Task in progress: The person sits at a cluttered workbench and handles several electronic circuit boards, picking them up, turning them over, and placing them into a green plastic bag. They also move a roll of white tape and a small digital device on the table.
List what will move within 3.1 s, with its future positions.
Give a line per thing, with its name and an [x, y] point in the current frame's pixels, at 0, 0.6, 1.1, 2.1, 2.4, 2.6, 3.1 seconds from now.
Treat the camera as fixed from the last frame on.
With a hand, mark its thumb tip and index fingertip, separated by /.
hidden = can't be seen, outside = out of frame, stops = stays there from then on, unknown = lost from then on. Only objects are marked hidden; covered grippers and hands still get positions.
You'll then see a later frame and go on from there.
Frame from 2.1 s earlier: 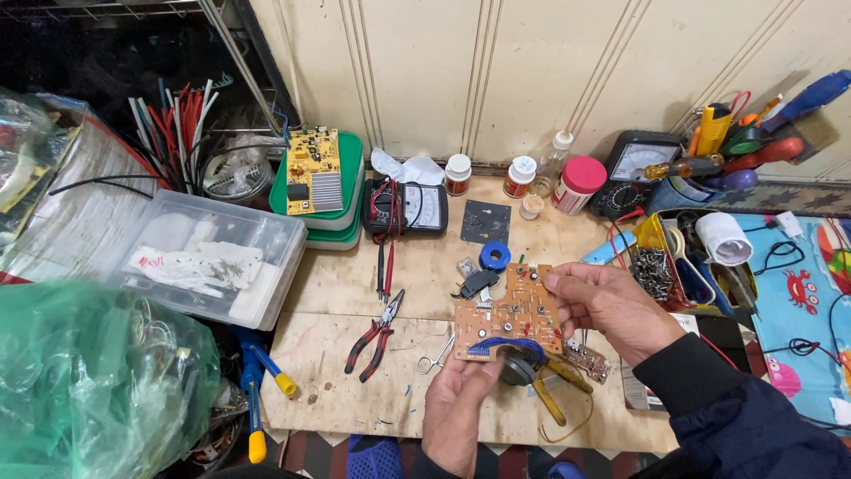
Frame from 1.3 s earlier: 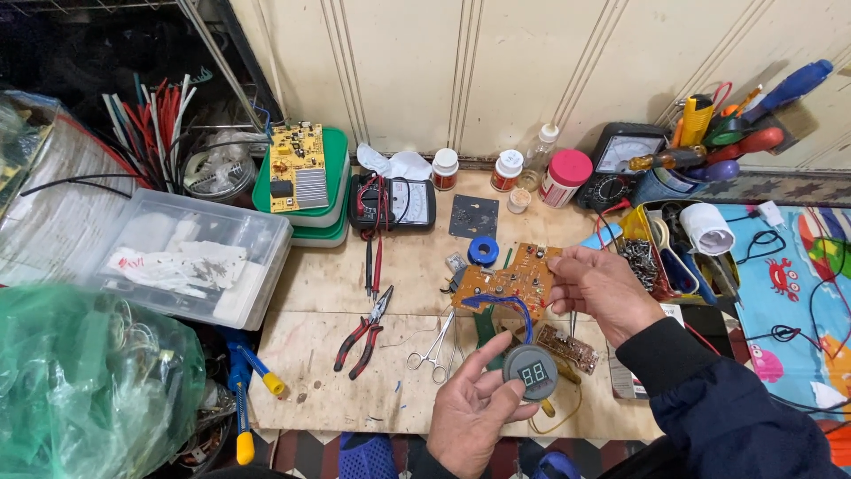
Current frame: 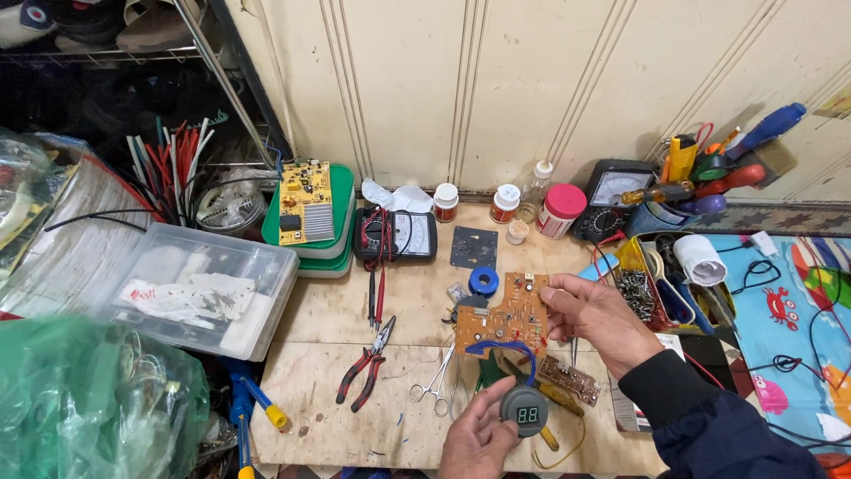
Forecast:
orange circuit board with wired round display: [508, 319] [506, 329] [504, 339] [505, 378] [504, 378] [560, 338] [531, 312]
left hand: [507, 433]/[510, 383] [498, 403]/[464, 367] [472, 386]/[468, 365] [489, 392]/[478, 384] [492, 392]/[482, 384] [471, 377]/[463, 365] [398, 414]/[412, 385]
right hand: [548, 296]/[536, 294] [549, 297]/[536, 296] [541, 305]/[529, 302] [514, 340]/[501, 343] [517, 341]/[505, 344] [570, 310]/[570, 319] [542, 300]/[564, 339]

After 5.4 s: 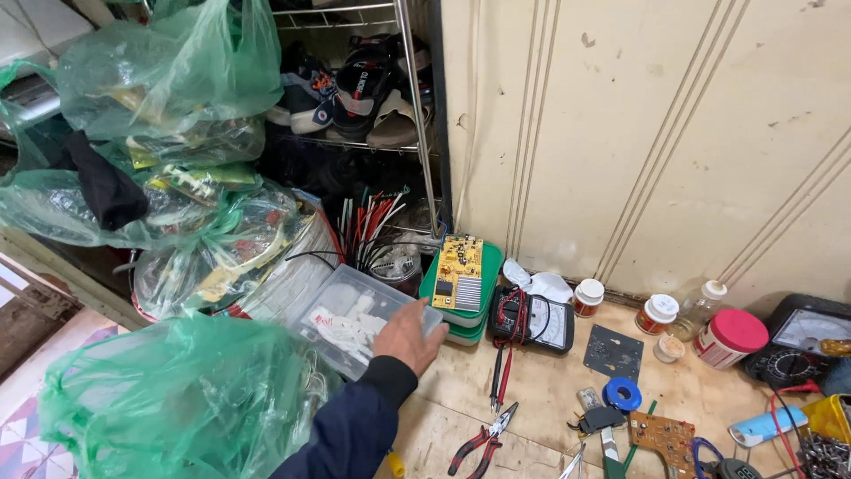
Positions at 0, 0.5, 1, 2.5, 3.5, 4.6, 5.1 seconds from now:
yellow circuit board with heatsink: [459, 273] [462, 268] [489, 271] [431, 287] stops
open green plastic bag of circuit boards: [186, 399] [186, 399] [186, 399] [186, 399] outside [202, 446] [209, 447]
left hand: [448, 329]/[427, 298] [484, 303]/[451, 290] [467, 307]/[454, 300] [314, 355]/[267, 305] outside [154, 461]/[135, 407] [68, 429]/[87, 423]

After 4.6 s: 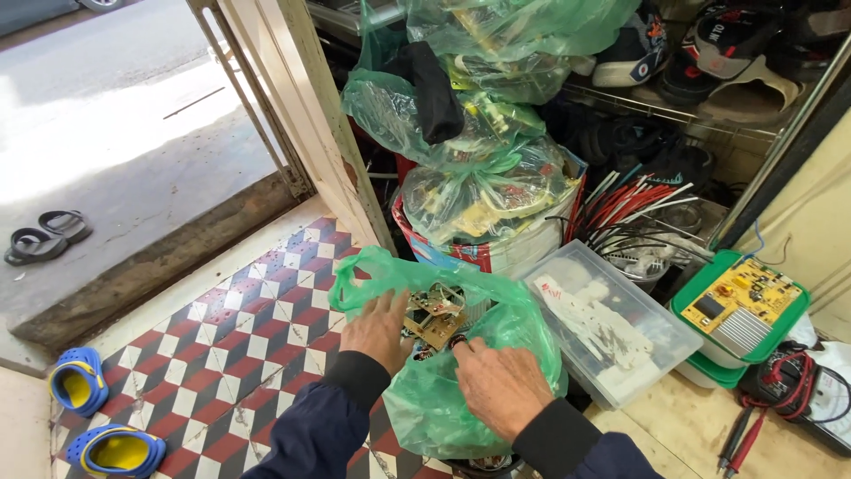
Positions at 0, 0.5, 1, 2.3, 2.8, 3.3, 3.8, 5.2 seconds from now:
open green plastic bag of circuit boards: [455, 353] [461, 357] [468, 353] [485, 384] [472, 378] [469, 359] [456, 360] [459, 368]
long narrow brown circuit board: hidden hidden [450, 342] [450, 342] [449, 328] [713, 380] outside [730, 473]
small brown circuit board with green back: [436, 326] [436, 326] [436, 326] [436, 326] [436, 326] [436, 326] [436, 326] [449, 347]
left hand: [405, 342]/[403, 289] [358, 284]/[368, 285] [356, 300]/[374, 278] [397, 301]/[400, 292] [389, 301]/[394, 312] [385, 296]/[385, 295] [388, 339]/[374, 328] [438, 358]/[403, 321]
right hand: [466, 370]/[473, 364] [511, 447]/[514, 430] [580, 355]/[583, 357] [466, 397]/[490, 404] [495, 342]/[489, 335] outside outside outside

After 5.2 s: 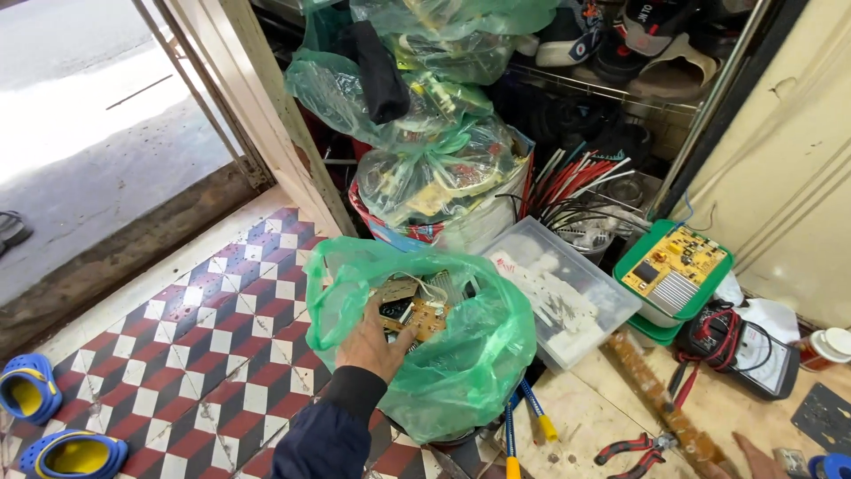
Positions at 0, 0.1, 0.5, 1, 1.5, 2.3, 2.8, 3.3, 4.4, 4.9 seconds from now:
open green plastic bag of circuit boards: [432, 339] [432, 339] [432, 339] [429, 339] [430, 334] [426, 322] stops
small brown circuit board with green back: [419, 321] [420, 322] [423, 320] [427, 315] [394, 318] [594, 364] [614, 388] [602, 393] [625, 400] [603, 418]
left hand: [408, 331]/[374, 298] [412, 332]/[377, 304] [424, 340]/[402, 330] [382, 303]/[374, 293] [384, 357]/[389, 335] [573, 426]/[589, 403] [577, 413]/[574, 391] [570, 417]/[568, 404] [608, 423]/[593, 387] [591, 428]/[591, 405]
right hand: [696, 464]/[733, 427] [721, 449]/[749, 409] [462, 383]/[449, 345] [476, 347]/[490, 331] [485, 339]/[485, 329] [642, 342]/[614, 340] [699, 356]/[669, 377] [731, 375]/[711, 383] [688, 382]/[663, 352] [694, 388]/[696, 355]

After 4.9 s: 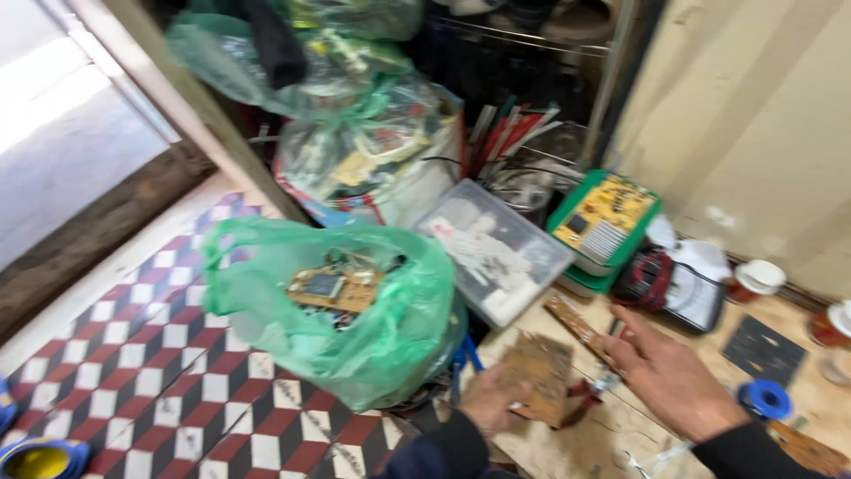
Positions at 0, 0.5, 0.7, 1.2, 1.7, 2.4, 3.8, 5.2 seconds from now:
small brown circuit board with green back: [535, 378] [541, 345] stops
tan circuit board with square display: [334, 289] [334, 289] [334, 289] [327, 298] [299, 245] [307, 240] [320, 260] [319, 269]
left hand: [524, 389]/[526, 366] [460, 427]/[475, 409] [296, 332]/[298, 324] [346, 319]/[328, 303] [292, 249]/[292, 246] [332, 322]/[294, 256] [309, 326]/[312, 276] [317, 295]/[321, 266]
right hand: [604, 342]/[614, 308] [547, 347]/[543, 315] [364, 364]/[344, 331] [406, 318]/[432, 321] [393, 312]/[412, 305] [362, 365]/[360, 362] [400, 338]/[410, 351] [375, 393]/[372, 381]

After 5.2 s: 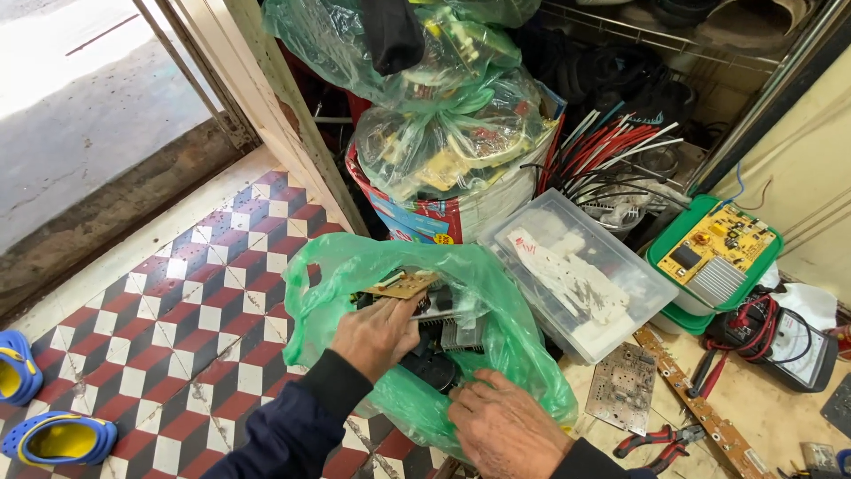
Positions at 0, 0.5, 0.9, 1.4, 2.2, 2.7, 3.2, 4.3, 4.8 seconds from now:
tan circuit board with square display: [403, 285] [436, 297] stops
large white circuit board with heatsink: [445, 306] [441, 350] [461, 390] [570, 430] outside outside outside outside outside
left hand: [405, 317]/[417, 287] [420, 384]/[431, 362] [487, 458]/[489, 439] [400, 422]/[385, 374] outside [789, 456]/[833, 417] outside [802, 440]/outside [809, 438]/outside
right hand: [464, 436]/[460, 420] [505, 363]/[481, 359] [525, 389]/[515, 382] [684, 457]/[676, 430] outside outside outside outside outside

